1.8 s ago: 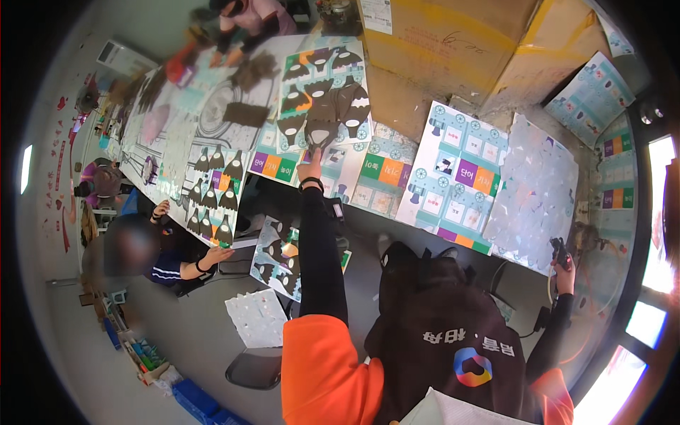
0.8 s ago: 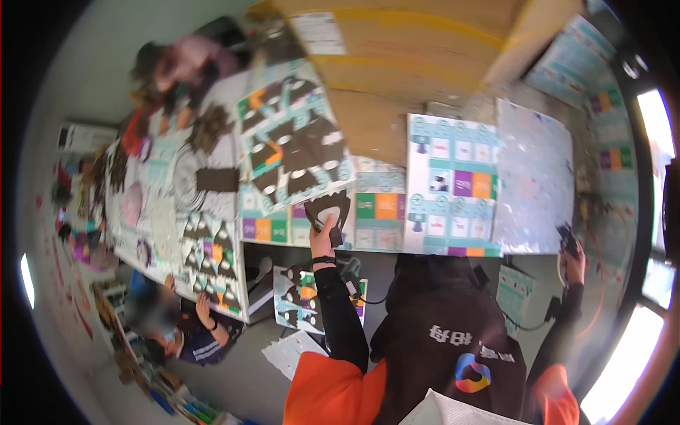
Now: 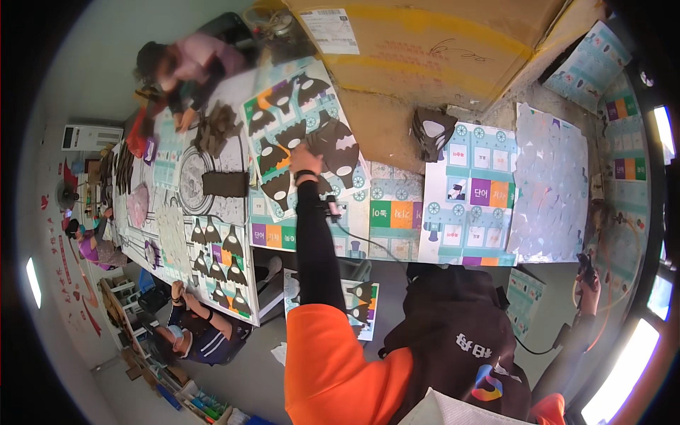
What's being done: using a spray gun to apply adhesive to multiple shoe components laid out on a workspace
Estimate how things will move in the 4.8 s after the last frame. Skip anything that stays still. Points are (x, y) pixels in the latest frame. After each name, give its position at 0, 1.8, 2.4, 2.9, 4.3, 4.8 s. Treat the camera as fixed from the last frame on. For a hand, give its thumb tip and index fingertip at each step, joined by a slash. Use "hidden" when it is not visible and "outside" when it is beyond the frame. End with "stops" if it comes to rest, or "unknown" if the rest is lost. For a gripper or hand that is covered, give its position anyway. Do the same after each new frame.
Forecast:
black spray gun: (585, 270) (588, 265) (572, 247) (562, 258) (560, 222) (552, 222)
stack of dark shoe uppers: (333, 146) (427, 129) stops
left hand: (321, 156)/(302, 146) (406, 162)/(418, 145) (406, 319)/(407, 312) (402, 319)/(401, 313) (408, 330)/(412, 326) (407, 325)/(409, 319)
right hand: (583, 283)/(584, 272) (583, 278)/(589, 267) (574, 258)/(572, 253) (565, 269)/(564, 264) (561, 233)/(560, 234) (554, 233)/(555, 236)

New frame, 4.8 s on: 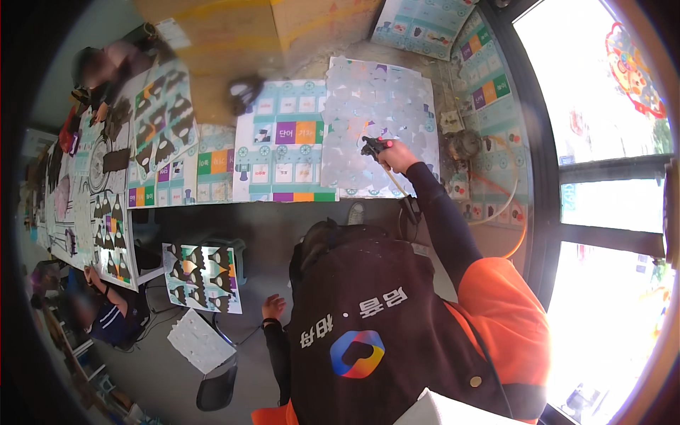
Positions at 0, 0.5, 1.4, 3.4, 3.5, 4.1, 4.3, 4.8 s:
black spray gun: (374, 147) (368, 134) (351, 130) (388, 177) (387, 175) (411, 172) (403, 153) (395, 129)
right hand: (381, 157)/(385, 162) (374, 146)/(377, 150) (358, 139)/(360, 142) (395, 189)/(396, 190) (395, 190)/(397, 190) (418, 190)/(418, 188) (410, 167)/(410, 165) (403, 142)/(403, 143)

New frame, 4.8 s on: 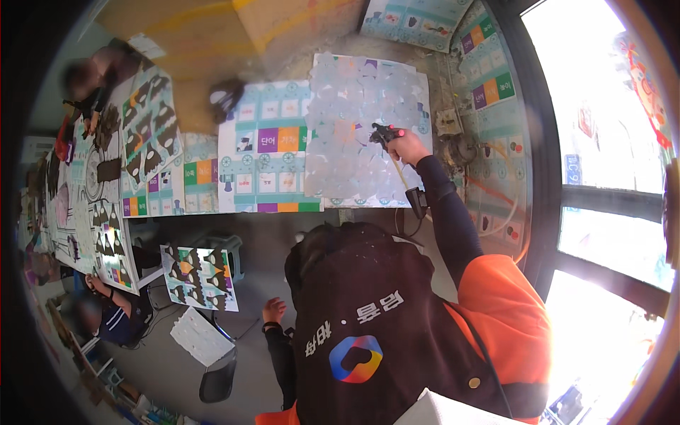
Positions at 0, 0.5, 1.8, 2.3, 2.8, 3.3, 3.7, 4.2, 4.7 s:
black spray gun: (385, 134) (368, 122) (332, 101) (334, 110) (348, 85) (335, 71) (335, 59) (348, 43) (363, 51)
left hand: (275, 301)/(277, 297) (264, 297)/(267, 293) (256, 301)/(260, 297) (259, 299)/(260, 295) (256, 303)/(257, 299) (262, 306)/(262, 301) stops
right hand: (393, 148)/(393, 149) (373, 136)/(376, 138) (339, 110)/(343, 112) (343, 122)/(347, 125) (353, 92)/(356, 97) (340, 82)/(344, 85) (340, 67)/(341, 73) (348, 53)/(348, 58) (365, 59)/(367, 64)

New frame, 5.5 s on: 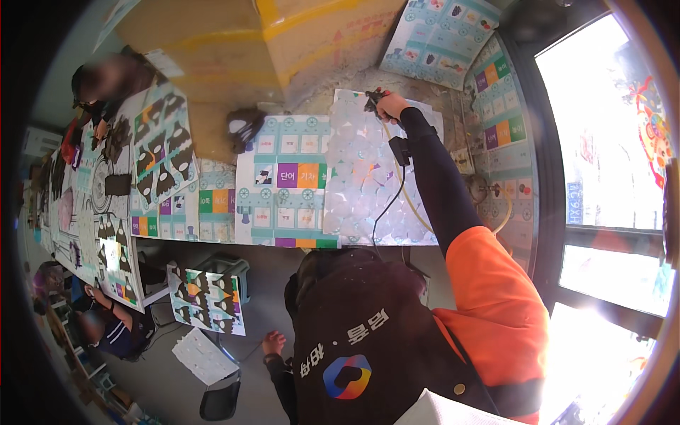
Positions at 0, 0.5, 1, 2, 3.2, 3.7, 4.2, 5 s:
black spray gun: (375, 102) (396, 98) (401, 95) (403, 111) (400, 132) (366, 124) (382, 134) (349, 145)
right hand: (380, 110)/(382, 115) (396, 107)/(397, 112) (402, 104)/(404, 109) (403, 122)/(404, 128) (405, 141)/(407, 147) (372, 136)/(375, 140) (387, 148)/(390, 151) (358, 156)/(363, 159)

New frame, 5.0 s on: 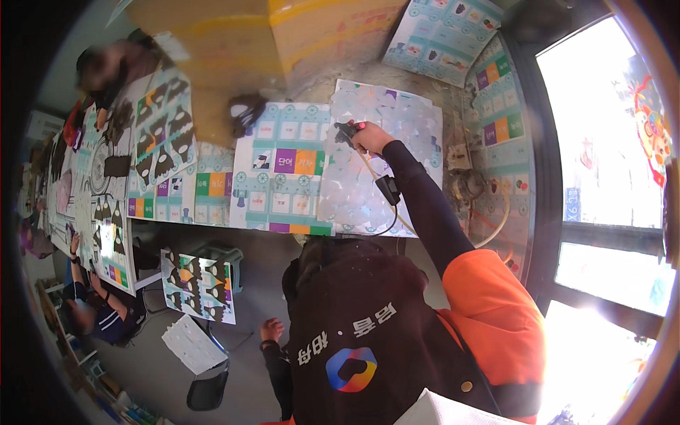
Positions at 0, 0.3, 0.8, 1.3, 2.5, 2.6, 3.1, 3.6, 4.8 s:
black spray gun: (347, 133) (365, 131) (361, 151) (383, 156) (351, 194) (349, 205) (377, 214) (401, 218) (446, 212)
left hand: (272, 319)/(277, 319) (272, 321)/(274, 323) (272, 317)/(275, 313) (292, 335)/(292, 332) (266, 326)/(270, 322) (262, 325)/(266, 322) (255, 318)/(259, 314) (254, 316)/(259, 313) (250, 308)/(258, 306)
right hand: (356, 144)/(360, 148) (371, 143)/(374, 147) (371, 165)/(375, 167) (392, 171)/(394, 173) (362, 210)/(362, 206) (363, 216)/(363, 212) (386, 226)/(382, 220) (411, 230)/(409, 226) (445, 227)/(446, 226)

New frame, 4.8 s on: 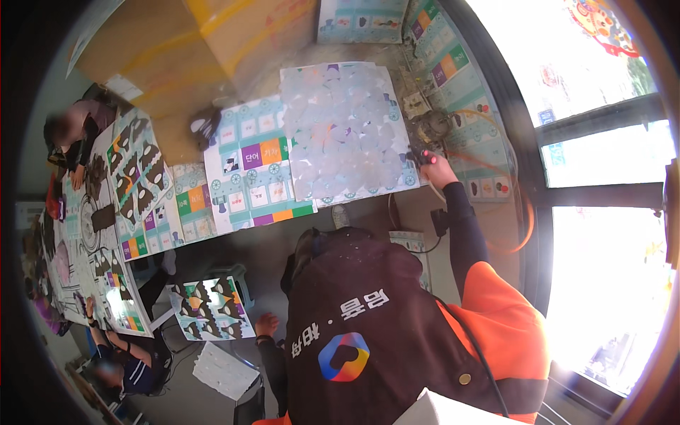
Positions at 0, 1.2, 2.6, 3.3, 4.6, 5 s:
black spray gun: (419, 157) (369, 121) (351, 54) (330, 46) (353, 72) (377, 90)
left hand: (264, 315)/(271, 312) (283, 327)/(282, 319) (286, 328)/(290, 322) (298, 332)/(298, 326) (292, 330)/(292, 325) (284, 327)/(287, 321)
right hand: (422, 172)/(423, 171) (376, 133)/(376, 134) (354, 65)/(355, 69) (331, 55)/(332, 60) (358, 81)/(358, 85) (370, 101)/(371, 106)

